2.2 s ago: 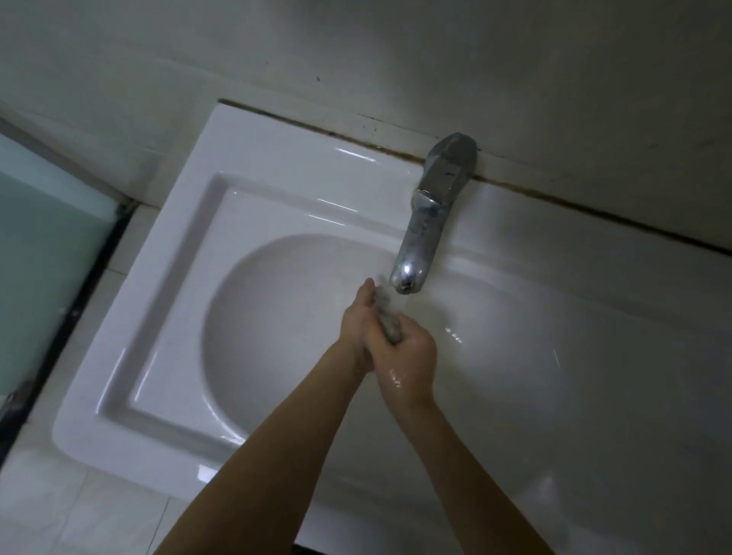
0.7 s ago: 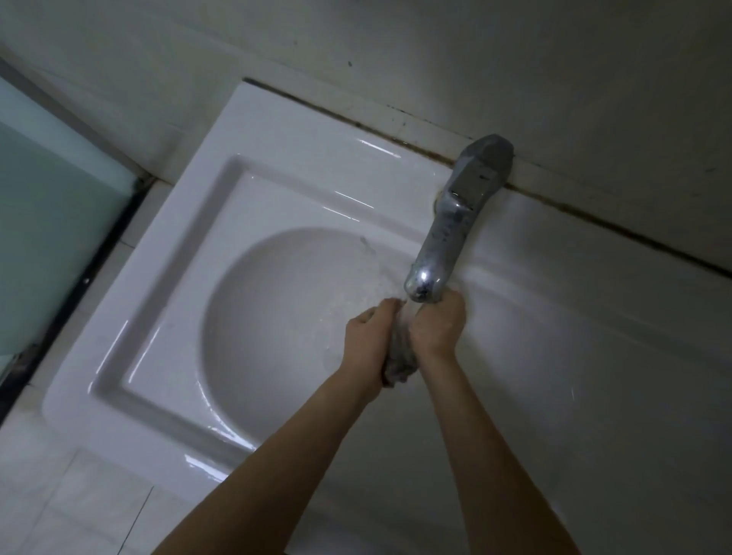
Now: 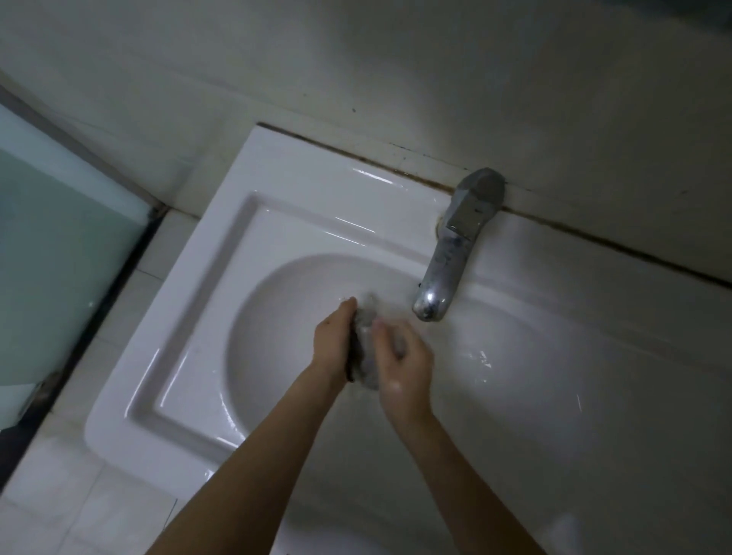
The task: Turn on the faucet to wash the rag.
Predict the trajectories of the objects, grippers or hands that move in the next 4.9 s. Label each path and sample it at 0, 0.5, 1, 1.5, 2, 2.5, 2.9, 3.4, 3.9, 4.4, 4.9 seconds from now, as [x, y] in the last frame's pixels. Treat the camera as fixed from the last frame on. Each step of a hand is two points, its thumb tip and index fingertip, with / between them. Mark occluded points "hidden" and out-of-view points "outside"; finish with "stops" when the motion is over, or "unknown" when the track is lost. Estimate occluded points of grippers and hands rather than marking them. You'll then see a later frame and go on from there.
gray rag: [366, 346] [400, 344] [412, 353] [348, 373] [336, 404] [425, 510] [441, 534] [432, 470] [462, 451] [385, 468] [378, 438]
chrome faucet lever: [474, 204] [474, 204] [474, 204] [472, 207] [469, 223] stops
left hand: [357, 300]/[372, 317] [389, 304]/[402, 321] [385, 300]/[403, 324] [347, 314]/[366, 343] [337, 329]/[360, 369] [460, 443]/[411, 461] [427, 414]/[475, 483] [400, 392]/[401, 434] [441, 347]/[479, 360] [345, 321]/[357, 386] [368, 386]/[364, 408]
right hand: [378, 322]/[376, 339] [394, 329]/[398, 356] [463, 317]/[461, 355] [451, 268]/[489, 201] [434, 311]/[430, 252] [465, 435]/[395, 427] [492, 416]/[439, 456] [474, 401]/[468, 474] [457, 401]/[479, 367] [439, 354]/[439, 472] [404, 372]/[398, 419]

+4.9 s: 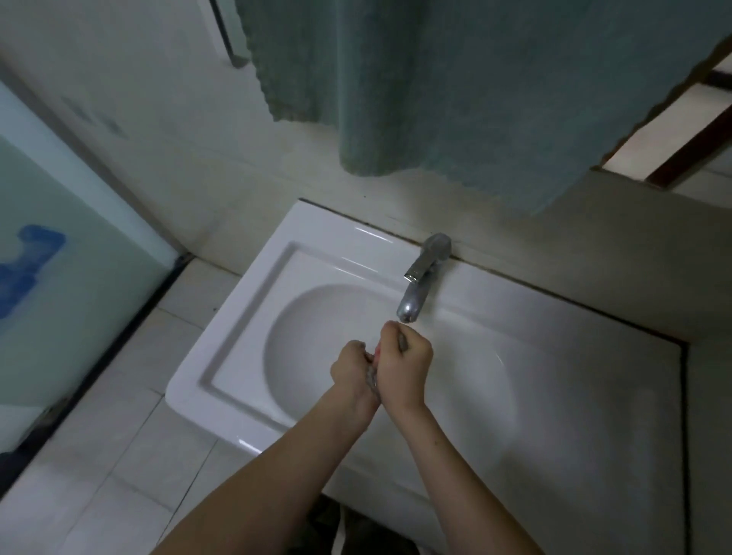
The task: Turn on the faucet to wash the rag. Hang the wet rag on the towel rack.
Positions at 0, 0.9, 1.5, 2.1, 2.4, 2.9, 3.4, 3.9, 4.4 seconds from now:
gray rag: [374, 375] [395, 357] [370, 366] [386, 362] [399, 377] [387, 382] [402, 430] [360, 354] [348, 401]
left hand: [368, 354]/[366, 359] [372, 306]/[381, 310] [377, 314]/[378, 322] [367, 357]/[372, 322] [378, 380]/[378, 361] [390, 361]/[395, 317] [413, 344]/[396, 354] [361, 272]/[352, 289] [254, 324]/[254, 330]
right hand: [390, 332]/[386, 357] [427, 339]/[432, 347] [377, 367]/[392, 348] [420, 357]/[409, 362] [436, 360]/[433, 365] [418, 371]/[420, 360] [405, 364]/[408, 364] [365, 379]/[366, 369] [390, 387]/[389, 379]

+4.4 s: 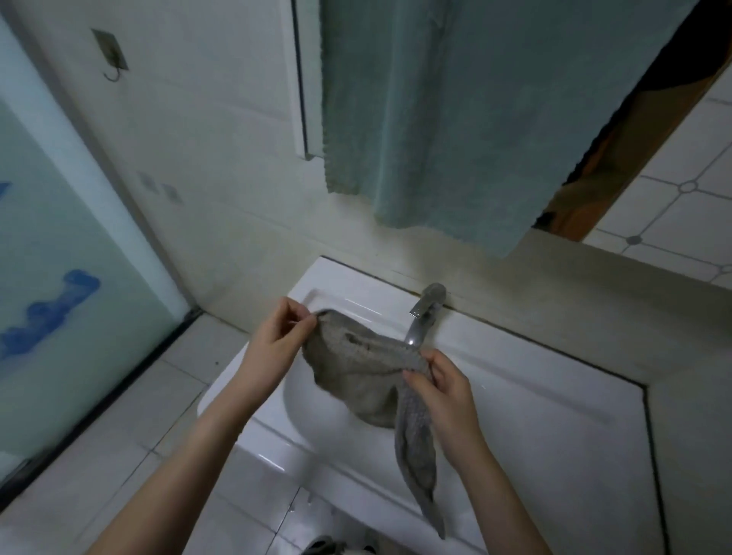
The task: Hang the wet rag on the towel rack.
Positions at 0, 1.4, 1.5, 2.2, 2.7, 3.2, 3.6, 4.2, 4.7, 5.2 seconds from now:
gray rag: [375, 380] outside outside outside [10, 252] outside outside outside outside outside
left hand: [315, 317]/[311, 324] outside outside outside outside [34, 126]/[60, 125] outside outside outside outside
right hand: [406, 373]/[405, 368] outside outside outside [27, 240]/[20, 238] [11, 100]/[12, 97] outside outside outside outside

